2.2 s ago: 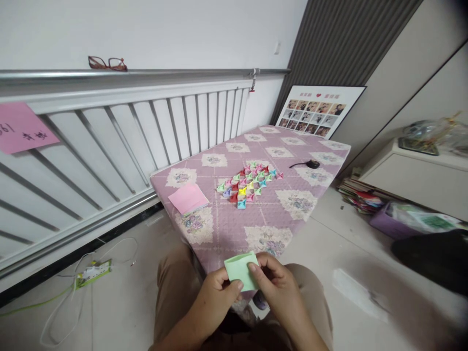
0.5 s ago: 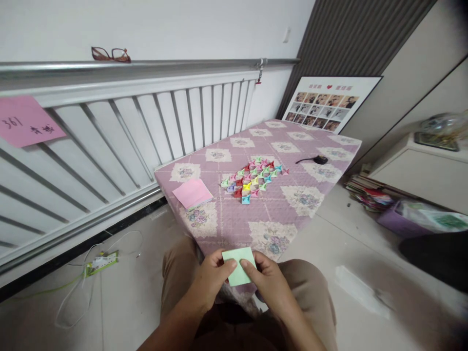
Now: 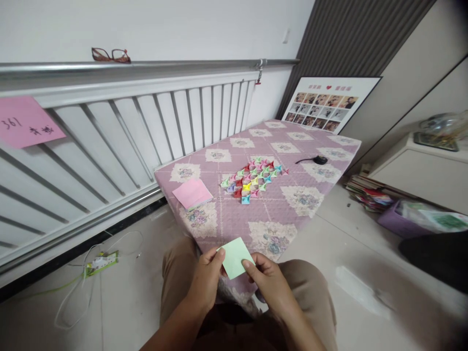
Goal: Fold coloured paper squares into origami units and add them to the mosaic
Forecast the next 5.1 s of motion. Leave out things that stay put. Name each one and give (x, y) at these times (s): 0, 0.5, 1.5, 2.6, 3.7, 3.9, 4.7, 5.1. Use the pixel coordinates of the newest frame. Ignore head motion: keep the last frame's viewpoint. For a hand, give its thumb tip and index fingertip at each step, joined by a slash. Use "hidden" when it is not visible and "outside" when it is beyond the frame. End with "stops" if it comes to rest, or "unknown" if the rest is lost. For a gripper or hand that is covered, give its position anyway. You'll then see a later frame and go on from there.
left hand: (224, 248)/(229, 259) (236, 258)/(239, 257) (238, 259)/(240, 255) (236, 263)/(241, 259) (235, 263)/(240, 266) (235, 263)/(242, 265) (233, 260)/(237, 261) (233, 259)/(236, 260)
right hand: (244, 258)/(247, 271) (246, 258)/(249, 242) (248, 264)/(245, 254) (245, 266)/(243, 259) (247, 268)/(243, 261) (247, 266)/(243, 260) (250, 260)/(248, 253) (250, 263)/(249, 255)

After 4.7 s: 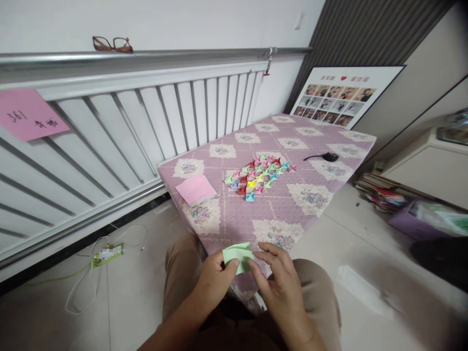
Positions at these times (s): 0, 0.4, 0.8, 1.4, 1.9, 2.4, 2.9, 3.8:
left hand: (237, 260)/(241, 260) (237, 259)/(240, 259) (240, 259)/(242, 260) (246, 262)/(247, 262) (243, 263)/(246, 260) (246, 261)/(249, 260) (238, 254)/(249, 257) (240, 255)/(244, 254)
right hand: (254, 260)/(253, 253) (255, 264)/(254, 256) (253, 265)/(254, 268) (253, 273)/(252, 278) (254, 265)/(256, 256) (256, 270)/(245, 269) (251, 272)/(242, 265) (253, 257)/(249, 253)

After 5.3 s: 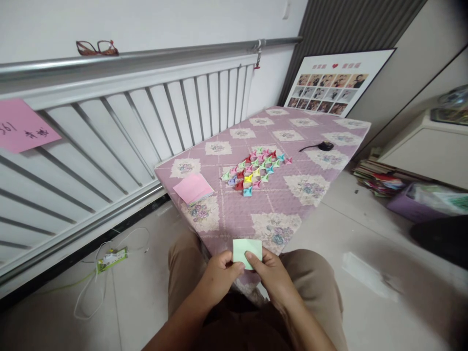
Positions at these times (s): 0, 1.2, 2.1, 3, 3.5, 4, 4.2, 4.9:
light green origami paper: (247, 253) (239, 253) (239, 254) (237, 253) (245, 263) (250, 275) (250, 276) (243, 261)
left hand: (241, 266)/(244, 267) (240, 263)/(245, 260) (241, 263)/(244, 262) (236, 258)/(237, 262) (241, 265)/(235, 273) (242, 269)/(236, 275) (243, 272)/(238, 277) (239, 268)/(239, 274)
right hand: (246, 251)/(243, 254) (244, 256)/(242, 255) (244, 252)/(246, 261) (249, 253)/(247, 255) (244, 253)/(248, 263) (246, 249)/(249, 260) (248, 248)/(250, 258) (247, 261)/(251, 273)

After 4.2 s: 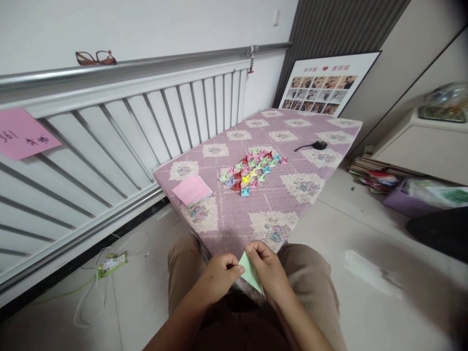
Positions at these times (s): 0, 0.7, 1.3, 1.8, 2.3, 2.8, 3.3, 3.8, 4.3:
light green origami paper: (249, 272) (242, 258) (236, 252) (241, 261) (248, 271) (249, 275) (248, 276) (253, 280) (251, 270)
left hand: (241, 268)/(237, 274) (238, 265)/(238, 271) (232, 258)/(232, 262) (236, 260)/(235, 266) (243, 267)/(240, 271) (243, 269)/(242, 273) (247, 272)/(247, 274) (248, 289)/(253, 279) (248, 270)/(243, 267)
right hand: (245, 245)/(248, 254) (245, 257)/(249, 269) (246, 258)/(249, 266) (254, 260)/(254, 267) (251, 263)/(248, 269) (255, 270)/(245, 269) (251, 283)/(245, 287) (255, 283)/(256, 288) (256, 274)/(251, 276)

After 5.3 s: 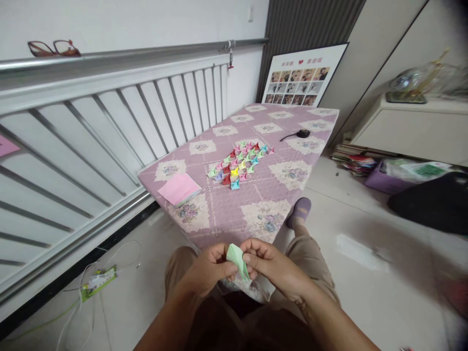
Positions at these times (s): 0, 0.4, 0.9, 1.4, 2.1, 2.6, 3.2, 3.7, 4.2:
light green origami paper: (237, 260) (225, 247) (226, 252) (225, 253) (230, 264) (230, 265) (231, 256) (232, 255) (235, 262)
left hand: (239, 267)/(237, 262) (230, 254)/(229, 248) (229, 261)/(226, 254) (234, 262)/(225, 262) (233, 274)/(236, 270) (225, 268)/(222, 268) (228, 263)/(220, 235) (232, 262)/(237, 259) (234, 269)/(237, 275)
right hand: (241, 254)/(240, 255) (239, 260)/(243, 261) (242, 261)/(240, 263) (243, 262)/(243, 267) (238, 260)/(230, 248) (235, 264)/(243, 270) (236, 258)/(239, 246) (236, 252)/(241, 262) (236, 248)/(242, 259)

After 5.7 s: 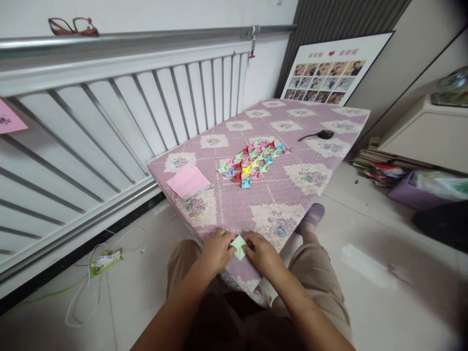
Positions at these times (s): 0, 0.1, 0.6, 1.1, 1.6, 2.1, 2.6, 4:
left hand: (234, 249)/(236, 244) (234, 248)/(235, 244) (231, 247)/(232, 251) (231, 262)/(240, 251) (230, 268)/(240, 257) (236, 250)/(233, 242) (235, 252)/(235, 242) (233, 258)/(230, 262)
right hand: (247, 247)/(243, 245) (247, 247)/(245, 247) (247, 251)/(245, 255) (249, 259)/(241, 253) (243, 248)/(242, 242) (245, 249)/(243, 242) (244, 250)/(243, 242) (245, 256)/(250, 261)

